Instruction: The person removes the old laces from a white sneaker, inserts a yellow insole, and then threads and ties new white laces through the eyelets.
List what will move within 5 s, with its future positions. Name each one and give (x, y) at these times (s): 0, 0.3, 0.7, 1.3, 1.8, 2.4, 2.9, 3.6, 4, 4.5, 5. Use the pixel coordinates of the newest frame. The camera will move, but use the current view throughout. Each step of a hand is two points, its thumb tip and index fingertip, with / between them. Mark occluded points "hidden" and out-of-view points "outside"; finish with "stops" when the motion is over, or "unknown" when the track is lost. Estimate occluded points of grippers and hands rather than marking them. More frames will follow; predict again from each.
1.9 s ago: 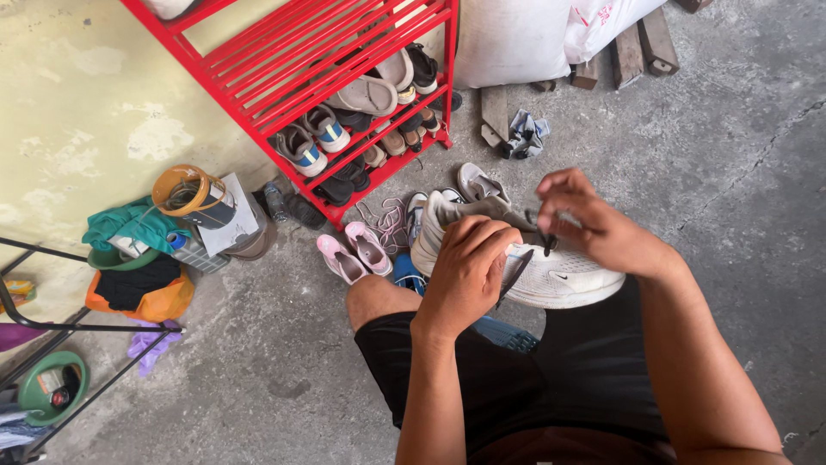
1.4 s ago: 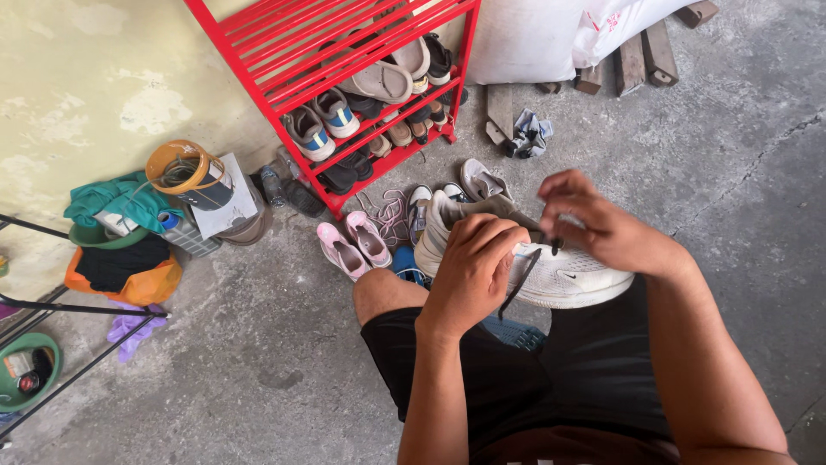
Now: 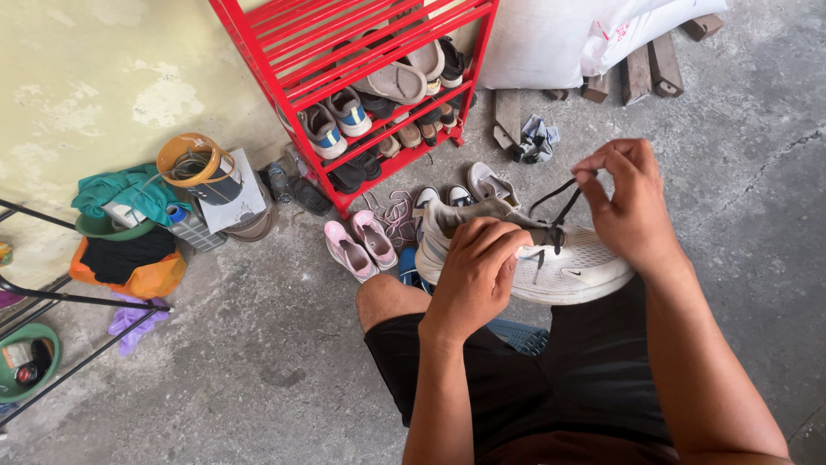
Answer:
white Nike sneaker: (536, 262) (535, 270) (535, 266) (552, 269) (557, 252) (567, 231) (568, 224) (572, 210) (577, 218) stops
black shoelace: (555, 226) (547, 246) (546, 232) (560, 243) (562, 226) (573, 211) (577, 210) (594, 203) (571, 200) stops
left hand: (517, 253)/(528, 238) (515, 253)/(527, 239) (514, 253)/(525, 241) (539, 259)/(549, 240) (552, 224)/(551, 210) (563, 220)/(555, 221) (552, 207)/(545, 206) (543, 199)/(537, 197) (560, 205)/(554, 203) stops
right hand: (580, 175)/(581, 169) (547, 249)/(538, 248) (558, 210)/(550, 187) (559, 239)/(562, 232) (576, 238)/(577, 229) (577, 235)/(588, 210) (598, 226)/(604, 218) (628, 203)/(637, 193) (581, 216)/(590, 199) (578, 218)/(587, 203) (565, 214)/(574, 198)

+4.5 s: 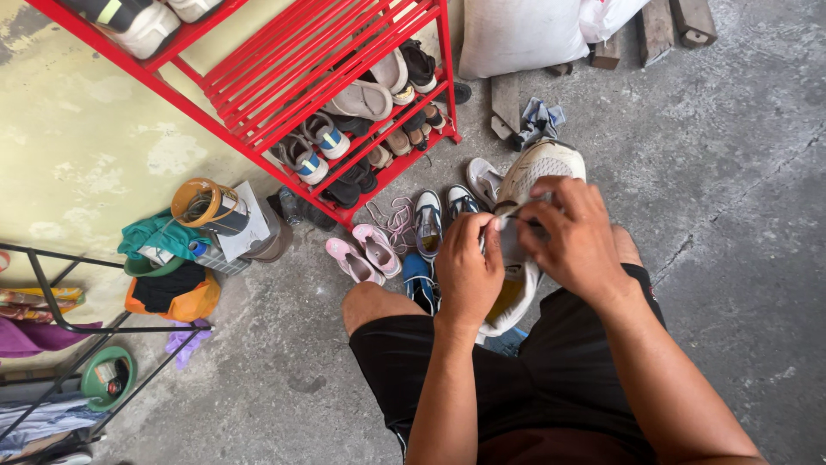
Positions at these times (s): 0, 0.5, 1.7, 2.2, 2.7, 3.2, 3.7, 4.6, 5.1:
white Nike sneaker: (514, 238) (510, 240) (502, 230) (498, 228) (497, 232) (484, 227) (493, 236) (526, 240) (497, 246)
black shoelace: (511, 213) (507, 213) (525, 210) (524, 209) (510, 215) (515, 218) (484, 211) (567, 181) (562, 185)
yellow insole: (507, 294) (504, 297) (492, 292) (487, 291) (491, 291) (480, 287) hidden hidden hidden
left hand: (495, 224)/(491, 223) (493, 223)/(487, 222) (474, 218)/(468, 217) (471, 218)/(467, 217) (475, 220)/(470, 221) (459, 219)/(453, 219) (476, 229)/(474, 219) (500, 234)/(498, 232) (478, 227)/(475, 221)
right hand: (525, 231)/(528, 217) (510, 228)/(514, 213) (558, 210)/(571, 184) (547, 203)/(557, 199) (505, 225)/(511, 205) (547, 211)/(555, 196) (497, 222)/(493, 206) (636, 133)/(624, 140) (506, 229)/(503, 208)

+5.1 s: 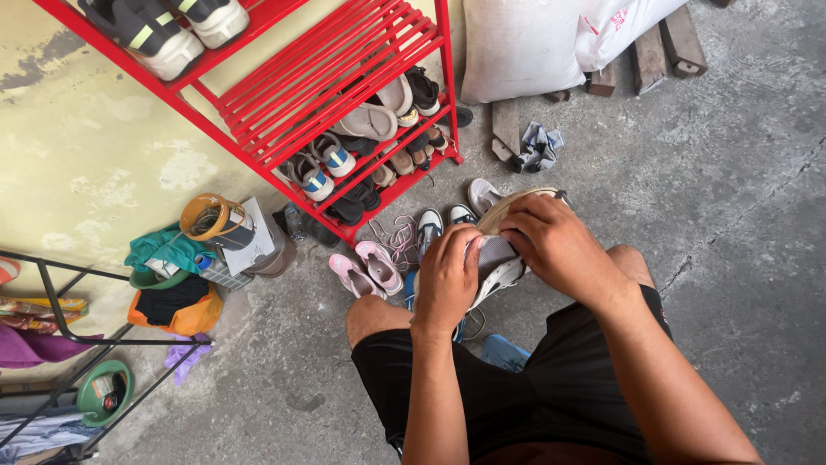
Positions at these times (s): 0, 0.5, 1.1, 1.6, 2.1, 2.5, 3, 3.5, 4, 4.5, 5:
white Nike sneaker: (498, 256) (527, 273) (496, 261) (521, 275) (501, 268) (513, 289) (505, 266) (521, 271) (506, 272) (474, 248) (470, 234)
black shoelace: (560, 196) (546, 224) (490, 216) (551, 212) (523, 270) (523, 260) (533, 279) (556, 211) (665, 154) hidden hidden
yellow insole: hidden hidden hidden hidden hidden hidden hidden hidden hidden (482, 307) (481, 272)
left hand: (480, 238)/(477, 233) (508, 255)/(504, 252) (481, 242)/(477, 238) (495, 257)/(491, 252) (486, 246)/(481, 241) (493, 259)/(488, 256) (495, 251)/(489, 249) (501, 253)/(495, 249) (481, 254)/(476, 254) (445, 240)/(444, 238) (451, 228)/(448, 228)
right hand: (507, 240)/(504, 220) (568, 164)/(567, 169) (505, 247)/(498, 228) (580, 160)/(584, 156) (514, 251)/(506, 235) (535, 239)/(530, 231) (527, 250)/(519, 229) (597, 172)/(592, 172) (706, 143)/(699, 148) (481, 288)/(490, 223) (499, 254)/(489, 231)

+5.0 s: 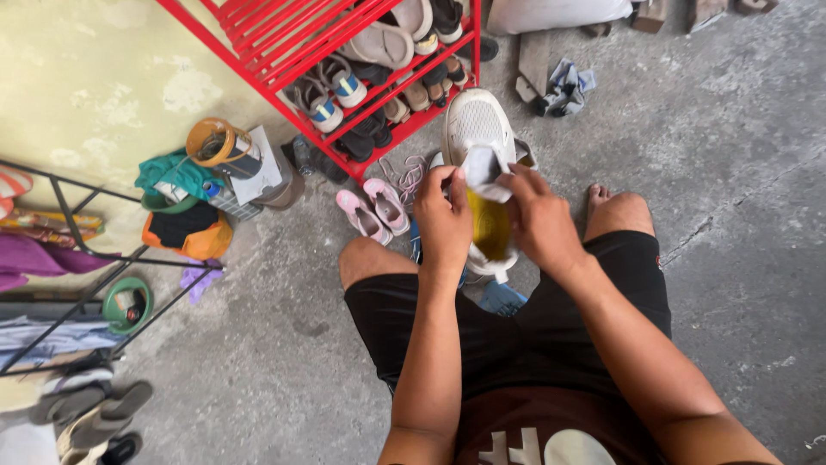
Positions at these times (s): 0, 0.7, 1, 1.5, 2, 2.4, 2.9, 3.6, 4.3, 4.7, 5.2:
white Nike sneaker: (481, 181) (495, 183) (494, 162) (540, 154) (561, 145) (533, 145) (490, 139) (482, 137) (492, 147) (477, 138) (489, 144)
yellow insole: (488, 222) (521, 220) (519, 177) (540, 172) (558, 167) (572, 164) (558, 184) (589, 184) (596, 159) (556, 175) (558, 188)
left hand: (461, 173)/(458, 172) (467, 199)/(485, 196) (470, 164)/(496, 168) (526, 153)/(517, 137) (549, 150)/(533, 136) (518, 140)/(515, 138) (479, 132)/(473, 137) (486, 135)/(455, 133) (479, 133)/(477, 144) (461, 130)/(467, 137) (472, 132)/(471, 138)
right hand: (511, 205)/(502, 179) (571, 130)/(578, 129) (570, 133)/(586, 117) (542, 194)/(539, 188) (546, 181)/(553, 164) (582, 153)/(585, 150) (577, 188)/(583, 186) (618, 181)/(625, 178) (606, 161)/(604, 157) (594, 187)/(582, 184) (579, 190)/(567, 192)

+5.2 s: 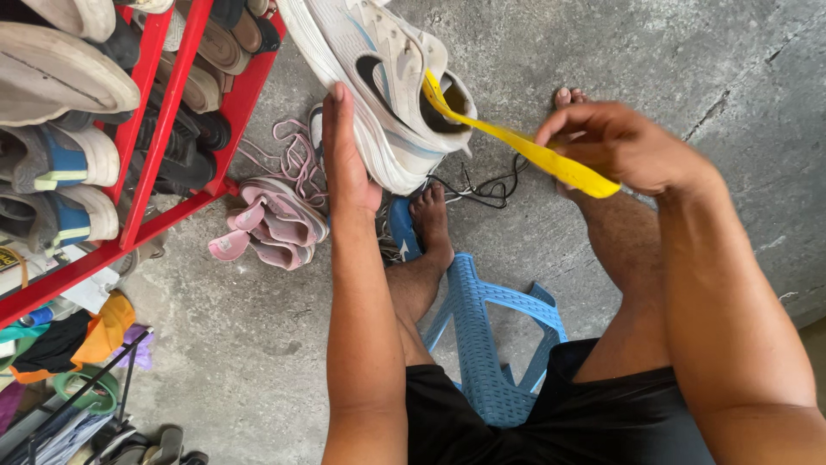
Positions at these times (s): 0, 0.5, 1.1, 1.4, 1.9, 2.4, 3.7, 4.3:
white Nike sneaker: (381, 84) (406, 94) (489, 94) (524, 104) (506, 104) (486, 101) (531, 50) (512, 24)
yellow insole: (523, 145) (542, 172) (537, 183) (549, 190) (519, 197) (506, 186) (544, 48) (510, 48)
left hand: (335, 94)/(346, 70) (372, 103)/(370, 85) (452, 109)/(447, 89) (491, 120)/(492, 114) (463, 119)/(465, 98) (443, 109)/(457, 102) (465, 138)/(438, 119) (466, 151)/(437, 128)
right hand: (559, 148)/(539, 146) (524, 164)/(511, 162) (510, 117)/(499, 112) (519, 106)/(524, 86) (520, 177)/(513, 172) (498, 168)/(487, 165) (531, 98)/(544, 74) (466, 135)/(468, 111)

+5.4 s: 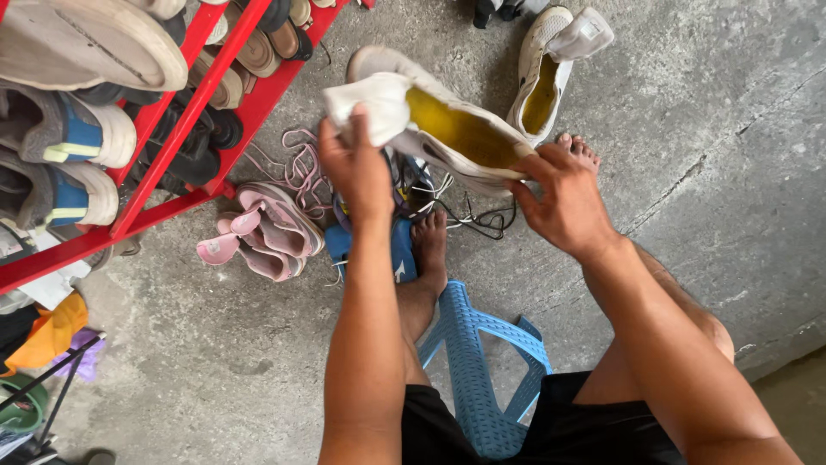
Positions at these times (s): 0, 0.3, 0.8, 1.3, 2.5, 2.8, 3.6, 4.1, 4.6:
white Nike sneaker: (439, 123) (428, 124) (435, 107) (480, 95) (457, 97) (467, 105) (403, 94) (391, 99) (426, 104)
yellow insole: (462, 132) (452, 133) (451, 118) (497, 132) (551, 112) (528, 144) (559, 100) (530, 134) (527, 159)
left hand: (356, 109)/(352, 103) (371, 116)/(343, 138) (440, 140)/(421, 125) (488, 164)/(433, 129) (445, 130)/(422, 120) (449, 127)/(434, 123) (406, 122)/(365, 125) (373, 119)/(372, 121) (395, 119)/(408, 121)
right hand: (514, 187)/(515, 158) (512, 192)/(514, 175) (490, 187)/(500, 172) (510, 179)/(524, 157) (571, 118)/(587, 100) (534, 200)/(529, 130) (598, 153)/(572, 133) (610, 167)/(569, 160) (567, 180)/(547, 172)

